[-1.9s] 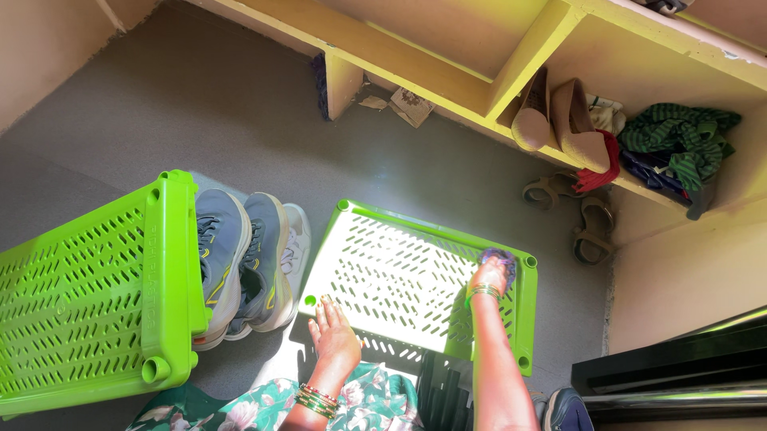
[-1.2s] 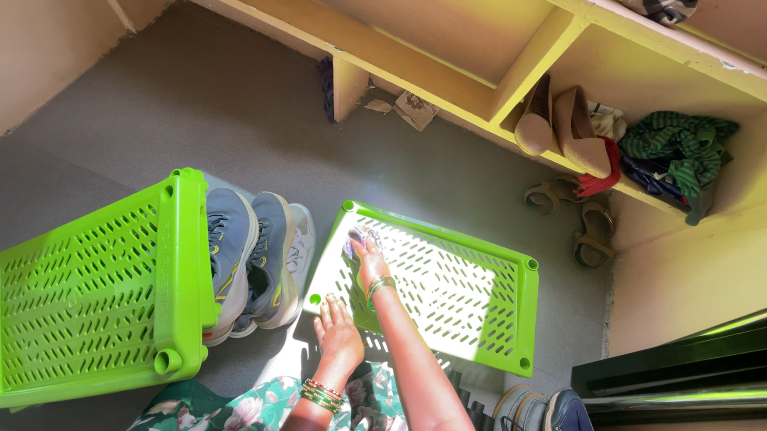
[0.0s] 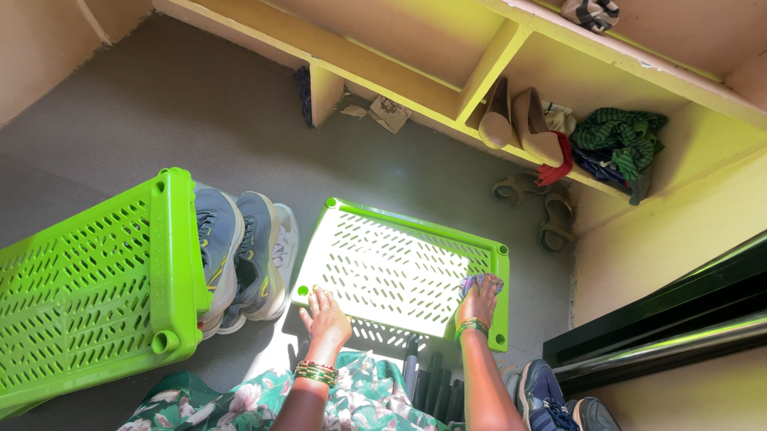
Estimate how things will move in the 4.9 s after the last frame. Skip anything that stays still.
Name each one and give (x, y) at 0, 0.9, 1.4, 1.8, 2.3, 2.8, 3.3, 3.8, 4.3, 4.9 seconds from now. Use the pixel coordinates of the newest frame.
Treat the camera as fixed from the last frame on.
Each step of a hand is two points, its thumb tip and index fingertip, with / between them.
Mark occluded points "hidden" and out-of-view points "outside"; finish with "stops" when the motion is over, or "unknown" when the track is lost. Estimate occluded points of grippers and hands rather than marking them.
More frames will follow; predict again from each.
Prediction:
purple cleaning cloth: (479, 286) (347, 293) (460, 321) (398, 306) (449, 313) (399, 301) (459, 301) (389, 292) (456, 301) (495, 311)
left hand: (346, 318)/(325, 291) (339, 291)/(316, 286) (353, 307)/(331, 294) (373, 314)/(352, 305) (376, 316)/(354, 305) (377, 311)/(352, 304) (378, 310)/(354, 303) (379, 311)/(352, 303) (380, 313)/(354, 305) (412, 353)/(402, 321)
right hand: (471, 292)/(480, 272) (334, 319)/(334, 290) (455, 338)/(455, 317) (399, 324)/(393, 300) (437, 330)/(450, 304) (389, 316)/(395, 296) (453, 318)/(458, 296) (390, 310)/(386, 284) (452, 321)/(457, 292) (487, 319)/(501, 302)

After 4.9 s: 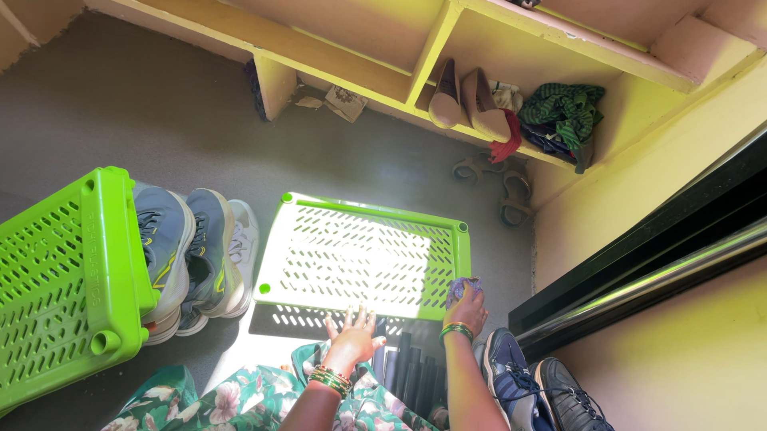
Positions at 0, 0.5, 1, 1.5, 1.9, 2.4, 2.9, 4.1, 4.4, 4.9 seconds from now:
green perforated plastic rack shelf with black legs: (366, 257) (366, 257) (366, 257) (366, 257) (366, 257) (366, 257) (366, 257) (382, 248) (398, 253) (397, 255)
purple cleaning cloth: (463, 291) (463, 279) (461, 273) (400, 275) (358, 283) (420, 280) (355, 299) (379, 269) (392, 247) (370, 243)
left hand: (383, 340)/(373, 311) (379, 343)/(374, 314) (377, 341)/(374, 312) (378, 341)/(372, 314) (374, 345)/(368, 327) (361, 329)/(346, 302) (333, 309)/(310, 293) (292, 297)/(278, 296) (291, 285)/(278, 275) (294, 279)/(279, 269)
right hand: (456, 300)/(467, 282) (458, 279)/(479, 276) (453, 274)/(476, 260) (391, 286)/(407, 258) (357, 296)/(359, 266) (411, 291)/(428, 265) (356, 314)/(348, 281) (378, 271)/(371, 256) (388, 251)/(378, 238) (368, 259)/(358, 230)

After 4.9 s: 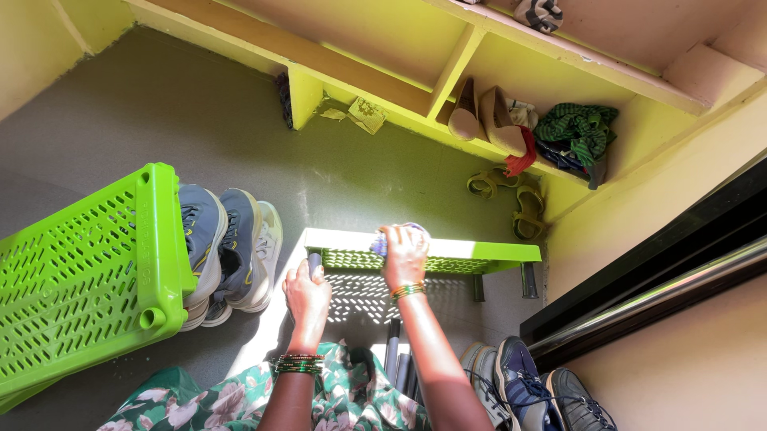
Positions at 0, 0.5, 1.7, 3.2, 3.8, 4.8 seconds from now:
purple cleaning cloth: (393, 241) (374, 252) (397, 255) (388, 248) (336, 266) (330, 262)
left hand: (320, 270)/(305, 260) (323, 281)/(328, 240) (355, 287)/(361, 242) (320, 260)/(305, 239) (314, 269)/(309, 249) (311, 269)/(311, 256)
right hand: (390, 256)/(383, 228) (372, 275)/(367, 237) (398, 275)/(395, 241) (389, 262)/(380, 232) (345, 280)/(339, 251) (328, 265)/(327, 253)

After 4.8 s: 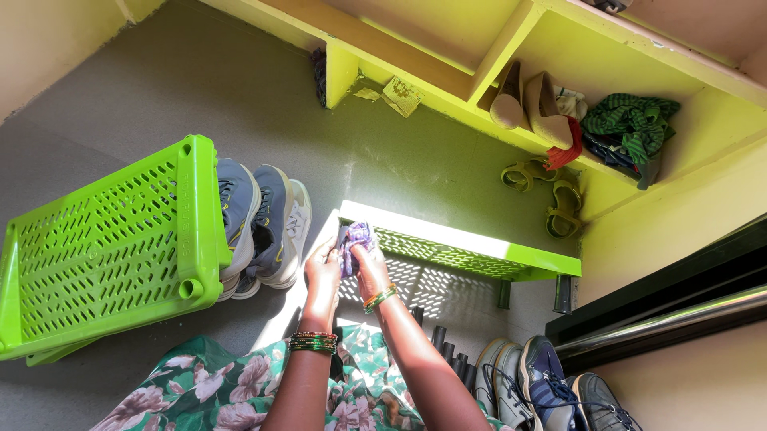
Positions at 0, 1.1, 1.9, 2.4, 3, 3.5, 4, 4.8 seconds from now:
green perforated plastic rack shelf with black legs: (453, 250) (451, 250) (450, 251) (449, 249) (449, 245) (418, 242) (412, 243) (408, 244)
purple cleaning cloth: (356, 244) (354, 242) (361, 245) (357, 245) (442, 236) (408, 238) (477, 257) (496, 275)
left hand: (336, 250)/(336, 237) (336, 255)/(336, 242) (334, 256)/(334, 244) (331, 255)/(332, 241) (333, 257)/(330, 233) (388, 260)/(382, 222) (379, 267)/(379, 224) (447, 290)/(473, 253)
right hand: (353, 247)/(353, 234) (354, 236)/(351, 231) (358, 245)/(361, 231) (356, 254)/(363, 237) (453, 255)/(450, 221) (417, 241)/(415, 221) (476, 278)/(487, 243) (506, 296)/(514, 261)

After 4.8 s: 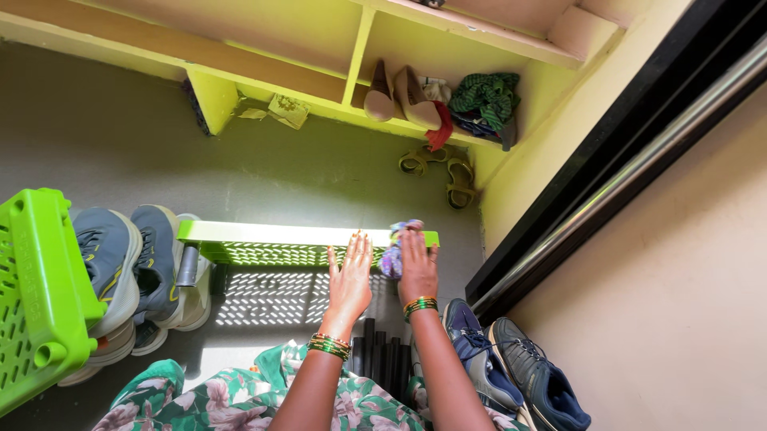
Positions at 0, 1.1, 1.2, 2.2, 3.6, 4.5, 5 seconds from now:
purple cleaning cloth: (398, 249) (418, 254) (419, 256) (387, 246) (369, 237) (410, 237) (318, 241)
left hand: (354, 275)/(367, 236) (353, 281)/(367, 239) (353, 280)/(366, 238) (310, 272)/(318, 231) (291, 278)/(288, 230) stops
right hand: (412, 265)/(409, 232) (416, 271)/(440, 249) (416, 266)/(435, 255) (397, 270)/(391, 238) (375, 261)/(372, 224) (411, 264)/(411, 225) (318, 261)/(306, 233)

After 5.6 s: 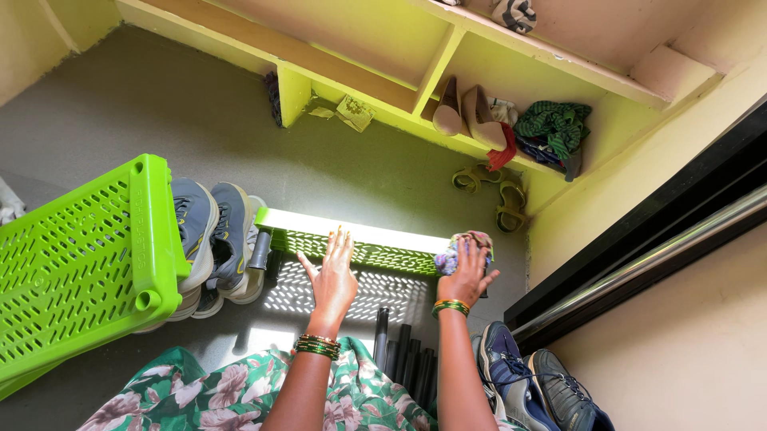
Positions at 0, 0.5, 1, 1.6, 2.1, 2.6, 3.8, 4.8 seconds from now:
green perforated plastic rack shelf with black legs: (370, 243) (372, 246) (375, 247) (376, 251) (377, 263) (373, 270) stops
purple cleaning cloth: (461, 253) (473, 261) (485, 264) (497, 307) (496, 325) (478, 329) (361, 297) (459, 281)
left hand: (342, 273)/(348, 233) (288, 257)/(256, 240) (278, 249)/(255, 245) (283, 242)/(262, 271) (284, 277)/(263, 293) (289, 300)/(269, 314) (301, 299)/(267, 283) (286, 278)/(261, 275)
right hand: (454, 278)/(462, 239) (465, 276)/(495, 253) (481, 272)/(503, 262) (498, 297)/(502, 291) (482, 320)/(480, 324) (468, 316)/(465, 326) (369, 316)/(363, 280) (450, 287)/(474, 279)

